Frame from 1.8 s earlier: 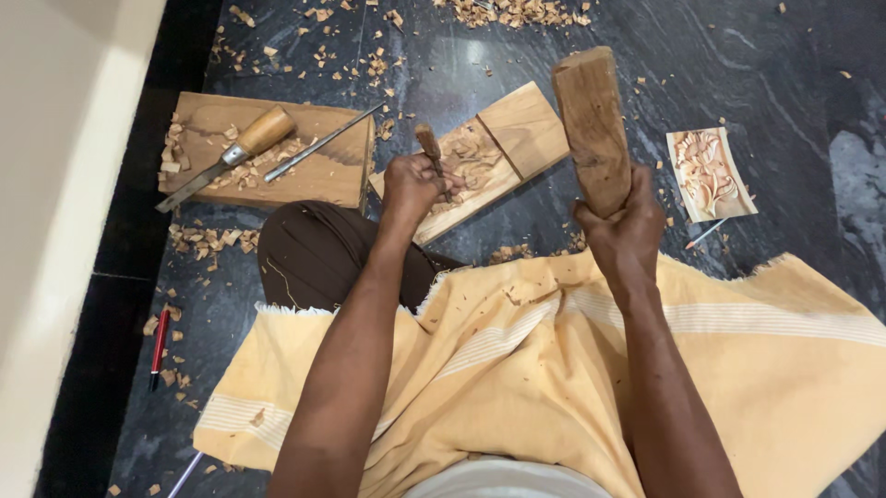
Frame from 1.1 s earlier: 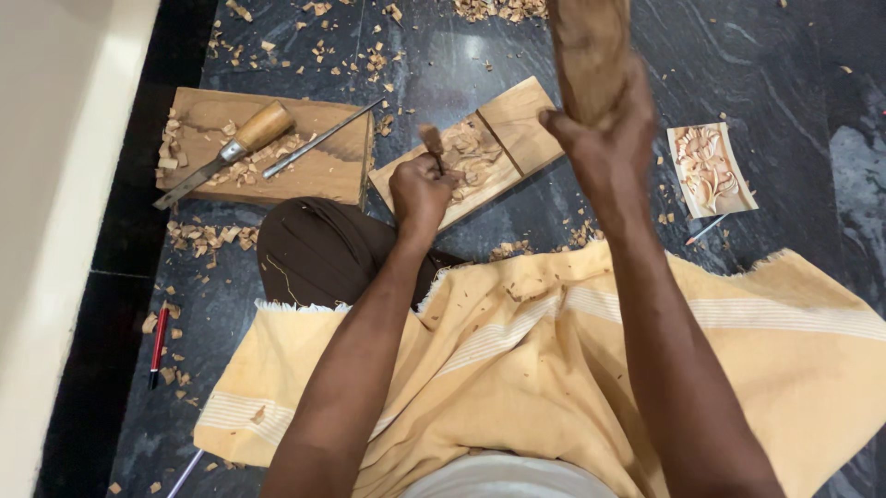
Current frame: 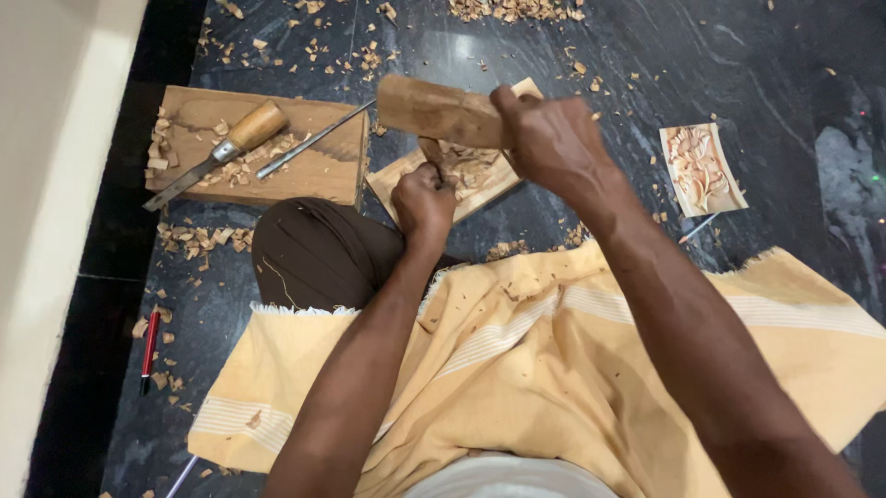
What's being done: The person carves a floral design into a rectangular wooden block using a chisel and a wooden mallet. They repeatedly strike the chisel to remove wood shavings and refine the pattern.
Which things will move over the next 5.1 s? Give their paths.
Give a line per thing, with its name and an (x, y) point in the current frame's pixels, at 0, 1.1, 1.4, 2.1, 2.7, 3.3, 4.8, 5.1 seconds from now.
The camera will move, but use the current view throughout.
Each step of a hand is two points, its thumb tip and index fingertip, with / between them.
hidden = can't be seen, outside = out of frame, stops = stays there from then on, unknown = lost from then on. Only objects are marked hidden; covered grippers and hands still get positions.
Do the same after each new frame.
wooden mallet: (450, 113) (600, 127) (608, 107) (521, 111) (609, 144) (595, 148) (537, 118) (605, 136)
small chisel with dark wooden handle: (435, 158) (464, 156) (467, 165) (456, 173) (418, 160) (427, 161) (441, 169) (417, 161)
left hand: (453, 176)/(444, 174) (457, 189)/(472, 179) (459, 194)/(472, 185) (458, 203)/(468, 199) (436, 178)/(437, 174) (442, 183)/(445, 177) (443, 189)/(440, 181) (435, 181)/(437, 178)
right hand: (528, 111)/(514, 93) (577, 207)/(617, 179) (580, 196)/(625, 167) (570, 168)/(581, 136) (585, 217)/(617, 196) (576, 219)/(607, 196) (559, 199)/(585, 162) (589, 213)/(623, 185)

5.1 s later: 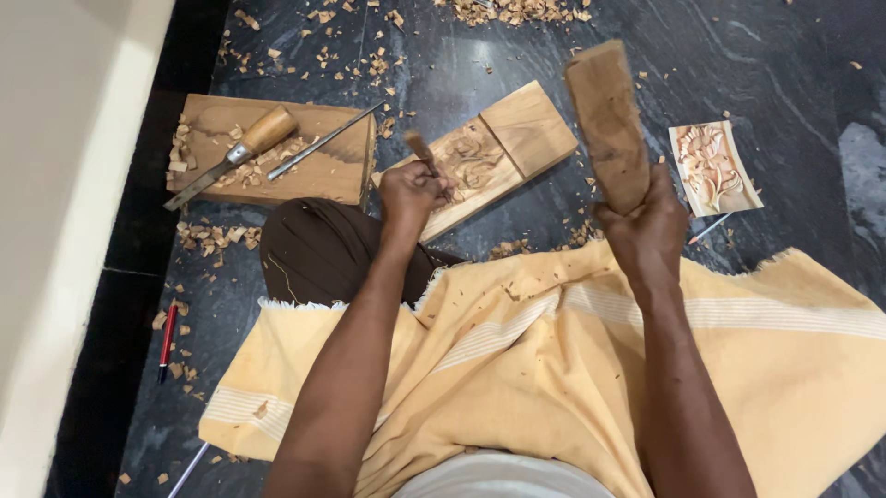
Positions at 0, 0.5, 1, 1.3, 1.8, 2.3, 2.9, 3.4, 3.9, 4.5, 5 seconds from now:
wooden mallet: (611, 127) (584, 113) (544, 88) (553, 91) (511, 93) (521, 85) (477, 119) (502, 56) (508, 110) (562, 97) (496, 102)
small chisel with dark wooden handle: (425, 158) (437, 156) (438, 155) (439, 155) (441, 154) (438, 155) (442, 156) (442, 153) (433, 156) (427, 150) (449, 155)
right hand: (594, 206)/(629, 178) (572, 195)/(610, 168) (546, 172)/(579, 137) (551, 171)/(585, 140) (529, 173)/(556, 138) (533, 167)/(563, 130) (546, 139)/(548, 120) (530, 130)/(552, 98) (552, 169)/(564, 140) (564, 178)/(595, 149) (549, 164)/(557, 139)

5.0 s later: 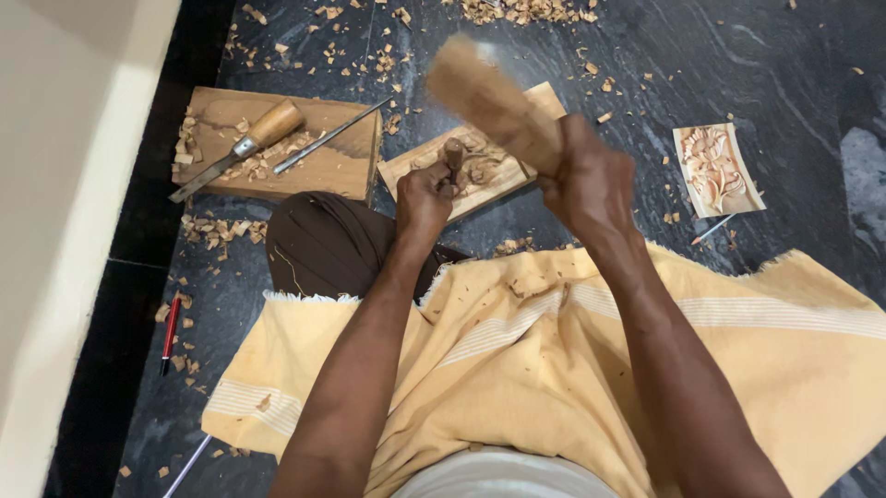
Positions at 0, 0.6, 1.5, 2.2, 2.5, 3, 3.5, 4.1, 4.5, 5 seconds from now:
wooden mallet: (498, 105) (541, 123) (534, 110) (529, 109) (559, 109) (529, 89) (491, 135) (567, 138) (567, 153) (559, 171)
small chisel with dark wooden handle: (453, 158) (415, 151) (442, 157) (411, 150) (424, 154) (437, 154) (438, 159) (346, 134) (394, 128) (354, 135)
carved wooden block: (483, 162) (483, 162) (483, 162) (483, 162) (483, 162) (483, 162) (483, 162) (476, 182) (478, 184) (470, 194)
left hand: (449, 181)/(458, 172) (438, 171)/(439, 163) (448, 179)/(455, 173) (432, 172)/(436, 163) (436, 181)/(443, 169) (444, 180)/(450, 169) (441, 179)/(446, 169) (373, 139)/(369, 135) (416, 152)/(416, 143) (370, 133)/(367, 129)
right hand: (550, 167)/(558, 142) (559, 191)/(583, 163) (549, 184)/(578, 158) (552, 179)/(578, 150) (563, 186)/(598, 159) (544, 169)/(578, 142) (543, 186)/(557, 163) (550, 200)/(589, 183) (541, 211)/(574, 192) (538, 226)/(574, 213)

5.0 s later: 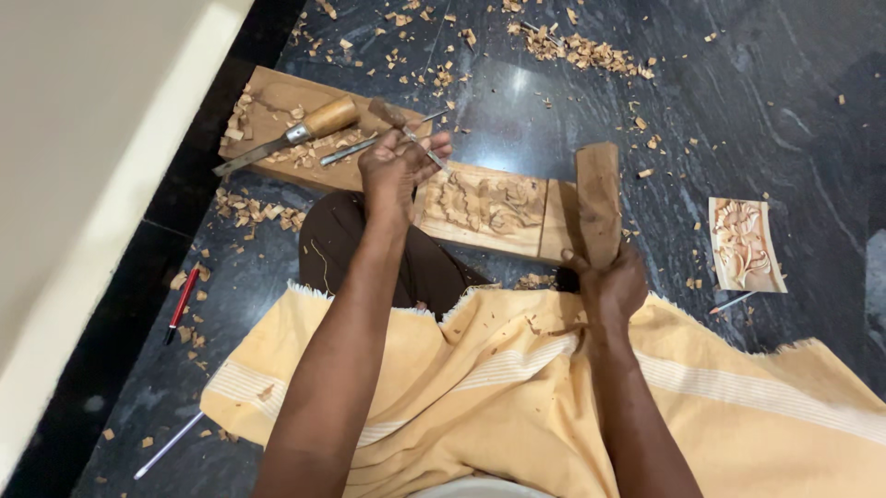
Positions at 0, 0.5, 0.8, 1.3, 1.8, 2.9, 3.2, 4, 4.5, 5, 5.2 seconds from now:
wooden mallet: (598, 206) (611, 199) (622, 134) (613, 149) (559, 111) (638, 233) (639, 228) (654, 226) (651, 224) (709, 214) (757, 180)
small chisel with dark wooden handle: (408, 134) (409, 140) (421, 135) (504, 172) (470, 162) (522, 177) (526, 163) (558, 213) (564, 226) (499, 187) (498, 187)
carved wooden block: (507, 212) (512, 210) (516, 182) (543, 182) (499, 177) (528, 173) stops
left hand: (426, 135)/(422, 131) (417, 131)/(417, 131) (434, 131)/(437, 138) (493, 179)/(495, 174) (472, 161)/(460, 174) (534, 200)/(533, 190) (535, 186)/(535, 173) (576, 233)/(567, 215) (588, 254)/(593, 239) (525, 202)/(523, 196) (523, 204)/(521, 198)
right hand: (567, 256)/(604, 249) (573, 244)/(613, 233) (584, 183)/(620, 166) (568, 196)/(593, 186) (532, 169)/(546, 146) (600, 280)/(612, 274) (600, 275)/(611, 273) (602, 259)/(608, 254) (597, 262)/(600, 261) (642, 251)/(652, 249) (685, 224)/(694, 230)

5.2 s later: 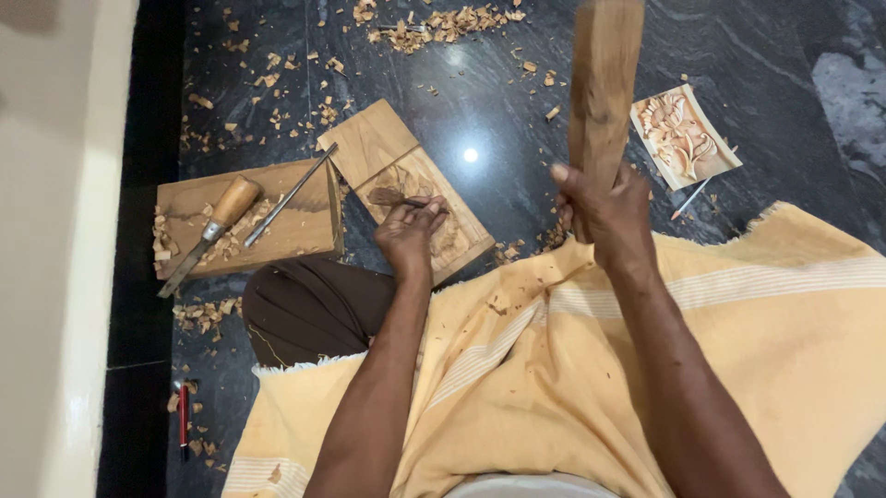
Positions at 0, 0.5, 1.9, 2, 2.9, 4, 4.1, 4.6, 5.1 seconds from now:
wooden mallet: (602, 100) (391, 64) (425, 46) (421, 45) (482, 64) (575, 118) (606, 122) (697, 118) (695, 128)
small chisel with dark wooden handle: (401, 199) (411, 195) (406, 190) (410, 188) (414, 184) (401, 172) (415, 163) (481, 128) (482, 205)
left hand: (433, 204)/(428, 200) (441, 201)/(436, 197) (434, 194)/(431, 192) (435, 195)/(435, 193) (440, 193)/(439, 191) (428, 182)/(432, 179) (441, 177)/(445, 174) (492, 145)/(496, 128) (533, 189)/(543, 154)
right hand: (555, 172)/(573, 170) (445, 133)/(465, 77) (463, 106)/(497, 50) (464, 109)/(498, 49) (517, 131)/(551, 89) (558, 192)/(596, 154) (574, 192)/(613, 162) (627, 184)/(655, 178) (632, 188)/(655, 183)

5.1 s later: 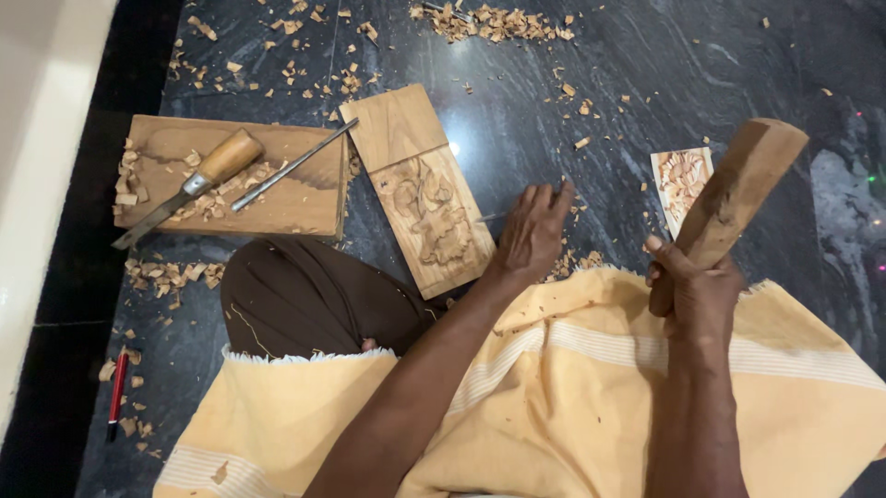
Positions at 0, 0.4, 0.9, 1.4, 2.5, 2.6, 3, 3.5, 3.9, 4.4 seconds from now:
wooden mallet: (731, 201) (706, 202) (598, 213) (607, 212) (593, 191) (611, 181) (612, 180) (632, 185) stops
small chisel with dark wooden handle: (493, 217) (485, 219) (481, 219) (481, 221) (476, 214) (475, 216) (475, 216) (522, 209) (475, 212) (471, 165)
left hand: (548, 214)/(567, 182) (550, 202)/(550, 172) (541, 204)/(548, 196) (536, 215)/(546, 204) (531, 191)/(533, 172) (529, 190)/(532, 179) (523, 188)/(529, 179) (544, 189)/(548, 163) (533, 194)/(532, 164) (482, 171)/(476, 162)
right hand: (656, 241)/(676, 241) (636, 243)/(659, 244) (575, 265)/(611, 244) (569, 267)/(595, 252) (571, 250)/(606, 228) (569, 243)/(604, 221) (574, 248)/(598, 220) (583, 236)/(607, 226) stops

